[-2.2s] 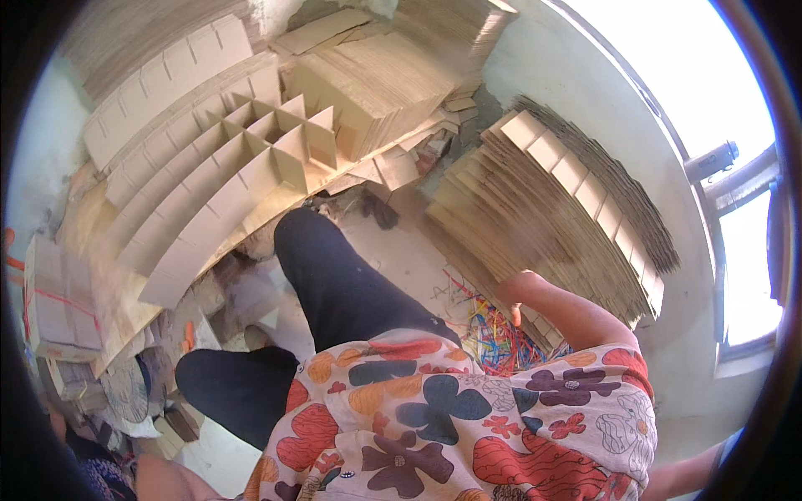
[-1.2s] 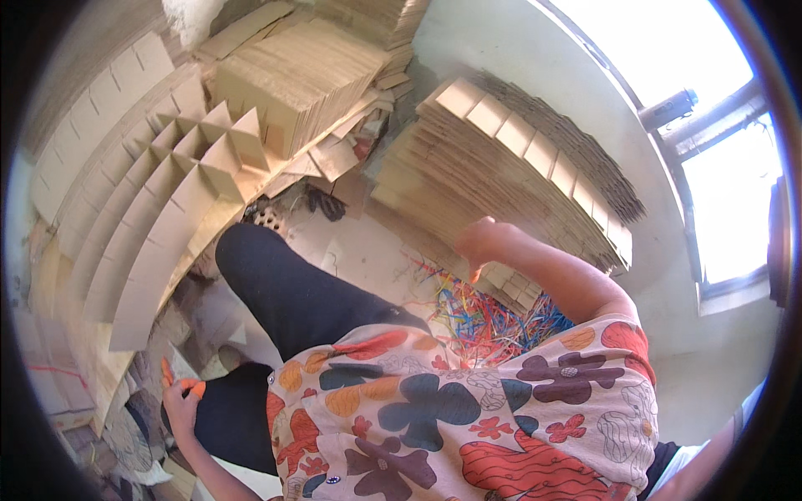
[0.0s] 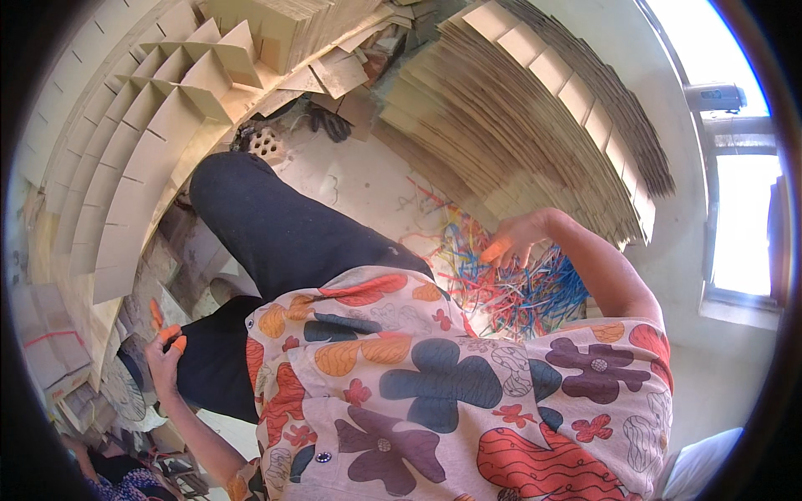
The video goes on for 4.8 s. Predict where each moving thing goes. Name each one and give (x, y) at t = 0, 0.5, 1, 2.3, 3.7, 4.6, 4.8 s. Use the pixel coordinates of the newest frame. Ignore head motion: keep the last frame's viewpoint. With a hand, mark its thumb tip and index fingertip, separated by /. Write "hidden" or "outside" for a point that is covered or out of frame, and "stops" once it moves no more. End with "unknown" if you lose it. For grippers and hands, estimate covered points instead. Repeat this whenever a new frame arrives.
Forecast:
left hand: (181, 340)/(177, 328) (183, 341)/(177, 329) (183, 337)/(177, 327) (304, 352)/(293, 336) (226, 428)/(190, 422) (233, 401)/(220, 401) (250, 349)/(231, 346)
right hand: (483, 256)/(487, 263) (496, 252)/(489, 257) (538, 166)/(531, 159) (291, 200)/(282, 162) (308, 265)/(306, 261) (282, 249)/(287, 235) (273, 323)/(272, 305)

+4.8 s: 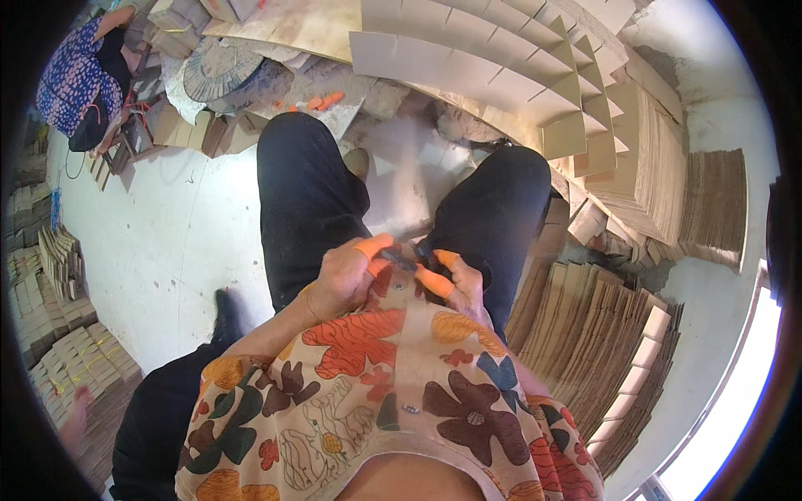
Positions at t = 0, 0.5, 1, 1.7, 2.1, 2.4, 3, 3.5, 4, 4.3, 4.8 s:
left hand: (385, 254)/(385, 235) (373, 265)/(374, 241) (367, 275)/(375, 250) (375, 285)/(382, 246) (385, 295)/(393, 241) (386, 343)/(412, 248) (348, 310)/(360, 236) (352, 295)/(359, 256) (359, 315)/(354, 251) (377, 259)/(387, 232) (265, 253)/(215, 190)
right hand: (420, 271)/(423, 257) (401, 301)/(413, 266) (404, 306)/(415, 273) (401, 308)/(410, 273) (397, 311)/(405, 275) (394, 310)/(397, 278) (443, 269)/(449, 239) (424, 301)/(424, 271) (487, 289)/(509, 248) (444, 277)/(418, 256) (533, 209)/(551, 168)

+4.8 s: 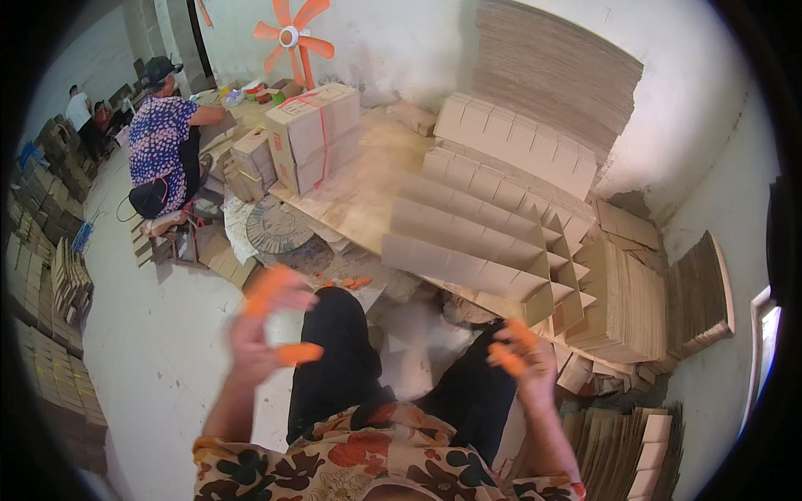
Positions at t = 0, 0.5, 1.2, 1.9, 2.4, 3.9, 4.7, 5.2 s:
cardboard divider grid: (489, 250) (489, 250) (489, 250) (489, 250) (479, 237) (484, 247) stops
slotted cardboard strip: hidden hidden hidden hidden hidden (536, 234) (524, 240) (519, 247)
right hand: (501, 355)/(512, 326) (683, 309)/(745, 257) (678, 269)/(708, 243) (592, 328)/(617, 316) (619, 309)/(626, 311) (562, 268)/(570, 263) (541, 278)/(548, 254) (533, 283)/(534, 262)

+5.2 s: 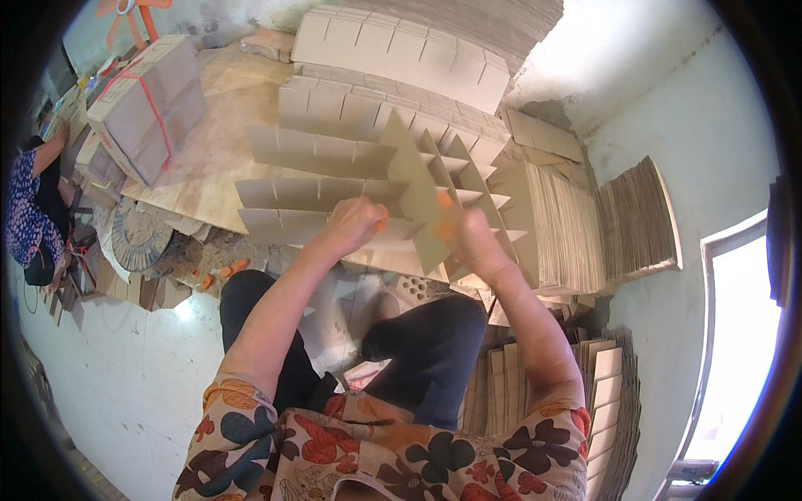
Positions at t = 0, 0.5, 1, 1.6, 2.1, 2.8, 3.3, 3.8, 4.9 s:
cardboard divider grid: (370, 190) (387, 204) (388, 205) (356, 201) (356, 197) (370, 200) (366, 195) (369, 200) (368, 210)
slotted cardboard strip: hidden (512, 213) (527, 217) (401, 172) (391, 169) (379, 179) (371, 187) (365, 203) (366, 189)
left hand: (379, 225)/(379, 220) (370, 233)/(363, 227) (349, 236)/(357, 201) (342, 237)/(342, 227) (340, 234)/(340, 226) (342, 229)/(339, 225) (345, 233)/(341, 231) (344, 235)/(339, 230) (294, 233)/(295, 211)
right hand: (442, 236)/(439, 208) (532, 243)/(549, 230) (546, 244)/(556, 248) (439, 212)/(447, 183) (411, 195)/(421, 156) (399, 198)/(399, 174) (395, 224)/(395, 198) (384, 242)/(385, 219) (524, 203)/(541, 190)

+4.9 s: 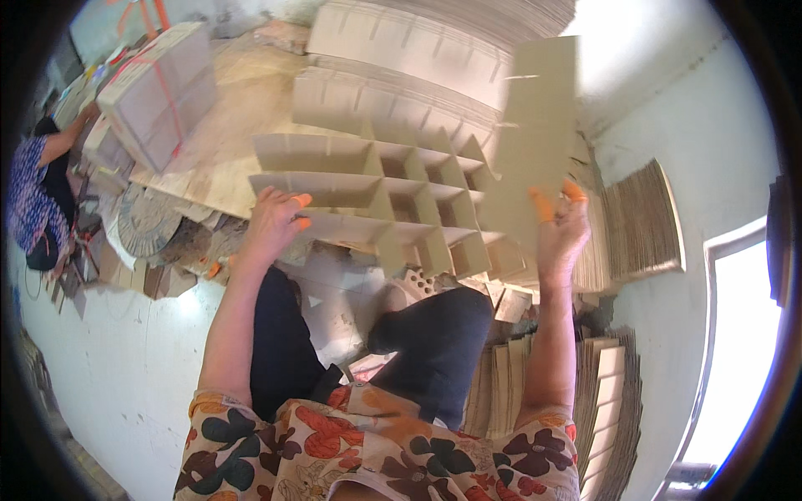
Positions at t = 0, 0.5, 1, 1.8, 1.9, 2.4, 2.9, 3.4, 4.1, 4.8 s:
cardboard divider grid: (382, 200) (382, 203) (382, 201) (382, 195) (382, 197) (383, 195) (397, 199) (399, 196) (381, 204) (377, 198)
slotted cardboard strip: (535, 140) (355, 163) (350, 164) (345, 180) (346, 182) (340, 191) (342, 185) stops
slotted cardboard strip: hidden hidden hidden hidden hidden hidden (528, 202) (529, 210) (336, 148) (306, 167)
left hand: (307, 222)/(309, 199) (311, 221)/(314, 213) (311, 219)/(311, 213) (313, 218)/(313, 213) (313, 216)/(312, 213) (314, 215)/(314, 212) (294, 227)/(298, 190) (285, 224)/(284, 189) (281, 216)/(279, 204) (284, 213)/(283, 202)
right hand: (536, 197)/(553, 185) (397, 200)/(397, 155) (385, 194)/(390, 155) (364, 209)/(365, 188) (363, 202)/(366, 179) (357, 224)/(358, 211) (535, 219)/(540, 208) (547, 246)/(556, 246) (374, 193)/(395, 157) (325, 204)/(336, 172)

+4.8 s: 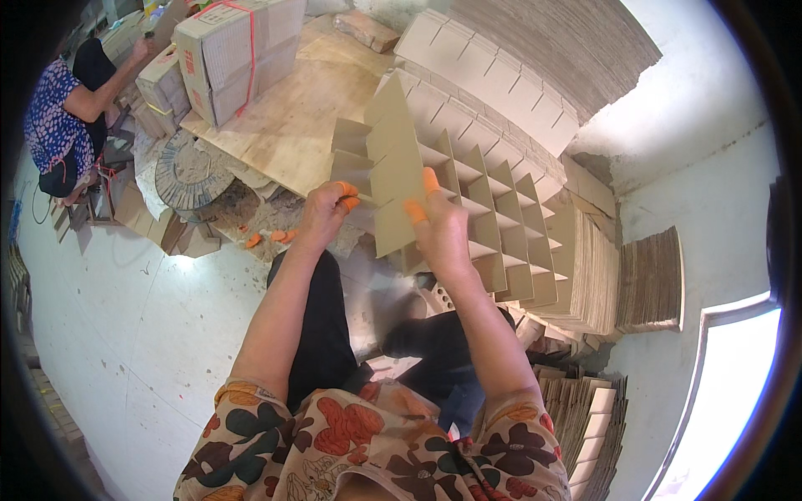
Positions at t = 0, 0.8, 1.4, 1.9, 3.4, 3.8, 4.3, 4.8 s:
cardboard divider grid: (445, 210) (445, 202) (431, 221) (425, 233) (578, 460) (578, 453) hidden hidden
slotted cardboard strip: (396, 165) (375, 173) hidden hidden hidden hidden hidden hidden
left hand: (351, 202)/(353, 191) (354, 197)/(357, 186) (385, 211)/(416, 171) (366, 206)/(379, 192) (322, 215)/(322, 183) (315, 254)/(314, 227) (347, 316)/(345, 289) (358, 312)/(354, 289)
right hand: (409, 205)/(425, 178) (373, 237)/(384, 204) (479, 191)/(485, 188) (437, 244)/(448, 231) (567, 483)/(581, 471) (560, 486)/(572, 473) (584, 310)/(604, 304) (556, 280)/(572, 275)

